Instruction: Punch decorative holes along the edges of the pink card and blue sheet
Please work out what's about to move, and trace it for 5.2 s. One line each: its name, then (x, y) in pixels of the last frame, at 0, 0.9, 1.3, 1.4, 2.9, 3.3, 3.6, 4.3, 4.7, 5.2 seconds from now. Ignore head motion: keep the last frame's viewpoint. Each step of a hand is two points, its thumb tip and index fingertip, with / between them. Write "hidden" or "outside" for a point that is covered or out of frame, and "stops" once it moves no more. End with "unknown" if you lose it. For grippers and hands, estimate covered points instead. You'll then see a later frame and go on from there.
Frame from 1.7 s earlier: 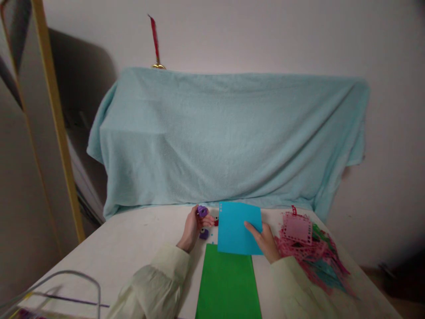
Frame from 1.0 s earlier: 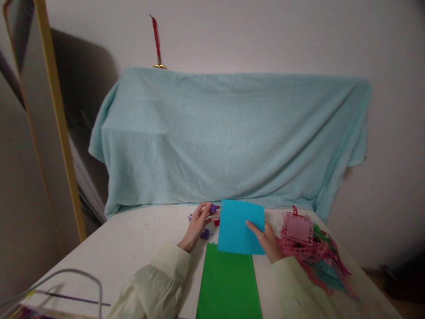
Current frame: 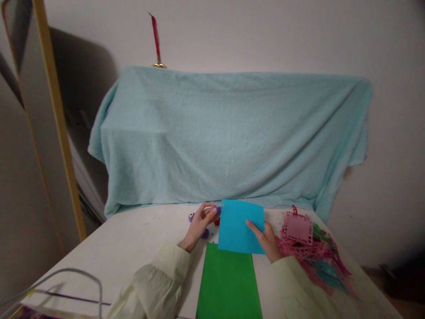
left hand: (216, 211)/(216, 207) (220, 217)/(218, 207) (222, 221)/(223, 213) (222, 221)/(223, 213) (222, 220)/(222, 215) (222, 220)/(222, 217) (223, 220)/(222, 216) (221, 217)/(221, 212) (213, 209)/(217, 210) (208, 205)/(215, 215)

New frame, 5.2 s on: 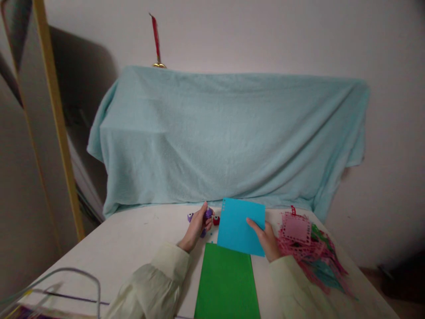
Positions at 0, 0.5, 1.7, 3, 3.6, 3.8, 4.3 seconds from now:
left hand: (207, 204)/(214, 215) (210, 206)/(217, 210) (218, 215)/(218, 207) stops

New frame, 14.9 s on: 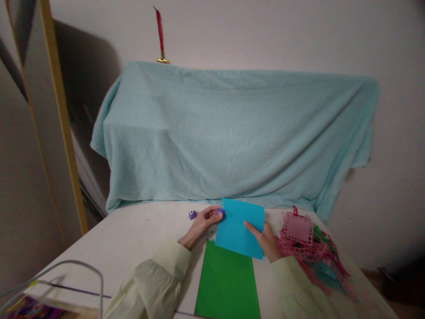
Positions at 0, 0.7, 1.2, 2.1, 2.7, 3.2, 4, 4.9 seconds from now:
left hand: (221, 216)/(223, 210) (222, 217)/(223, 210) (222, 218)/(223, 210) (223, 218)/(223, 213) (222, 217)/(223, 213) (221, 217)/(222, 214) (222, 216)/(223, 212) (214, 208)/(217, 211)

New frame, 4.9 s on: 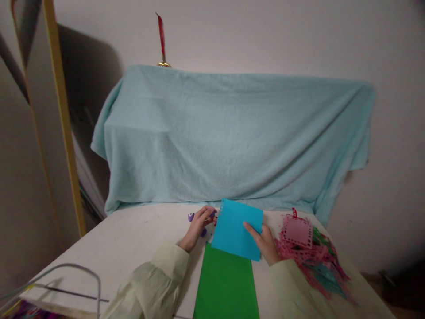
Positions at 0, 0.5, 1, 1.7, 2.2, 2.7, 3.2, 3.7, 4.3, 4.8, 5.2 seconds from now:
left hand: (213, 209)/(217, 212) (210, 210)/(213, 225) (211, 209)/(215, 222) (216, 211)/(220, 211) (217, 212)/(222, 209) (221, 219)/(222, 211) (221, 217)/(223, 212) (221, 215)/(221, 217) (212, 208)/(220, 219) (209, 206)/(218, 220) (208, 206)/(215, 219)

